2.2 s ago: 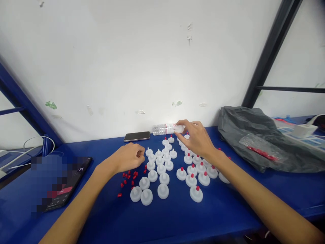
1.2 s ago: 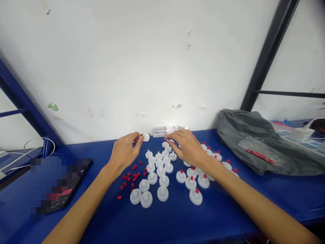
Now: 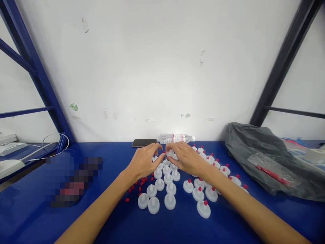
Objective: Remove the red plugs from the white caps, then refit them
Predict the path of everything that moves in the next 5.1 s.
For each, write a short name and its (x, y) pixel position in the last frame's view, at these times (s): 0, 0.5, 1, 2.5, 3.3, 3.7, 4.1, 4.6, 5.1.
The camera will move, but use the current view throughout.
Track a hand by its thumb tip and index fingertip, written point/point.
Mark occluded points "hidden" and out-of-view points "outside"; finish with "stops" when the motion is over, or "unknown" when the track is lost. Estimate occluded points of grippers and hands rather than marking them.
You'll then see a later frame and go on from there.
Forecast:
white nozzle cap: (170, 154) (168, 154) (164, 145) (166, 154) (143, 162) stops
white nozzle cap: hidden hidden hidden hidden (179, 149) (178, 143) (169, 155) (171, 147) (179, 145)
left hand: (163, 154)/(162, 153) (165, 153)/(166, 156) (166, 150)/(164, 153) (160, 150)/(157, 158) (143, 159)/(139, 155) (152, 148)/(147, 151) (162, 153)/(160, 154) (155, 142)/(150, 154) (153, 159)/(147, 165)
right hand: (169, 157)/(165, 151) (166, 158)/(163, 148) (175, 143)/(165, 141) (170, 155)/(166, 148) (181, 155)/(175, 148) (176, 148)/(174, 141) (170, 159)/(166, 158) (174, 149)/(172, 147) (177, 148)/(174, 143)

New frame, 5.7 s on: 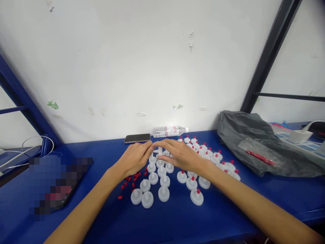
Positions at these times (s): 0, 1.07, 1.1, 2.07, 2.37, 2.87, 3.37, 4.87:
white nozzle cap: (136, 159) (136, 159) (136, 159) (138, 154) (139, 152) hidden hidden hidden
white nozzle cap: (159, 150) (132, 149) (132, 149) hidden hidden hidden hidden hidden
white nozzle cap: hidden (181, 146) (181, 146) (180, 145) (180, 145) (159, 148) (154, 142) (179, 130)
left hand: (154, 148)/(154, 153) (135, 152)/(131, 147) (135, 152)/(131, 148) (138, 151)/(135, 147) (138, 150)/(133, 146) (157, 151)/(156, 142) (158, 144)/(154, 145) (149, 153)/(138, 160)
right hand: (158, 159)/(153, 147) (180, 144)/(181, 138) (180, 145)/(181, 138) unknown

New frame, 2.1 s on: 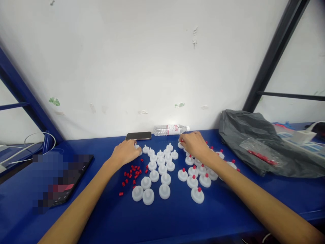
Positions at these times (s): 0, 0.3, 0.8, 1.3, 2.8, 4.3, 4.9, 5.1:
white nozzle cap: (181, 144) (181, 144) (161, 146) (155, 140) (181, 128) hidden hidden hidden
left hand: (139, 149)/(135, 145) (139, 147)/(134, 143) (158, 149)/(157, 140) (159, 142)/(156, 143) (150, 151)/(139, 157) unknown

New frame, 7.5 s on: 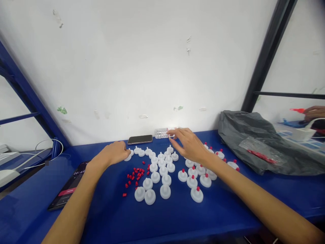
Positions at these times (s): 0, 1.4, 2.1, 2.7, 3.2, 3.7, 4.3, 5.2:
white nozzle cap: (183, 176) (164, 159) (148, 178) (151, 170) (155, 171) (181, 141) (166, 154) (120, 169)
left hand: (131, 152)/(127, 150) (129, 177)/(115, 208) (153, 180)/(152, 176) (156, 170)/(149, 172) (149, 168)/(149, 184) unknown
right hand: (172, 140)/(167, 135) (166, 157)/(169, 160) (156, 181)/(146, 170) (155, 178)/(146, 165) (154, 179)/(146, 163) (182, 147)/(178, 136) (166, 161)/(159, 144) (173, 157)/(170, 158)

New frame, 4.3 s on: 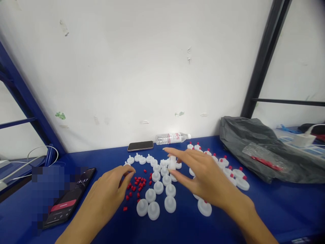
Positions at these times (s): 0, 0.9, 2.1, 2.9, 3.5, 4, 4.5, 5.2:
white nozzle cap: (172, 163) (120, 178) (124, 174) stops
white nozzle cap: (205, 207) (205, 207) (199, 206) (155, 176) (164, 179) (163, 184) (201, 141) (160, 180)
left hand: (133, 173)/(136, 176) (120, 175)/(125, 169) (114, 179)/(128, 169) (164, 178)/(158, 172) (157, 181)/(163, 179) (152, 184)/(150, 208) (117, 165)/(107, 189) (155, 180)/(156, 180)
right hand: (172, 170)/(164, 151) (180, 165)/(176, 167) (206, 200)/(197, 199) (169, 195)/(159, 169) (165, 185)/(157, 172) (164, 188)/(159, 179) (201, 148)/(199, 134) (158, 186)/(150, 172)

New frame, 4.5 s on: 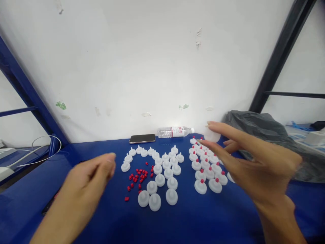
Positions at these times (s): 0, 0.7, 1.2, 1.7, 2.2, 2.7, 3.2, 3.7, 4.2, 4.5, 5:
white nozzle cap: (212, 134) (163, 174) (118, 178) (126, 174) stops
white nozzle cap: (201, 187) (201, 187) (201, 187) (201, 187) (190, 190) (174, 192) (174, 185) (213, 142) (166, 179) (123, 180) (124, 185)
left hand: (118, 156)/(108, 180) (158, 174)/(159, 173) (115, 171)/(120, 177) (122, 168)/(125, 163) (152, 183)/(157, 174) (172, 194)/(170, 196) (168, 183)/(171, 195) (130, 170)/(129, 180) (158, 179)/(161, 177) (118, 178)/(123, 177) (117, 178)/(125, 175)
right hand: (210, 142)/(209, 126) (161, 180)/(152, 165) (179, 161)/(172, 157) (205, 173)/(202, 171) (194, 190)/(192, 187) (184, 191)/(179, 189) (171, 196)/(164, 185) (204, 148)/(206, 134) (164, 189)/(154, 157) (174, 169)/(168, 149) (204, 157)/(202, 154)

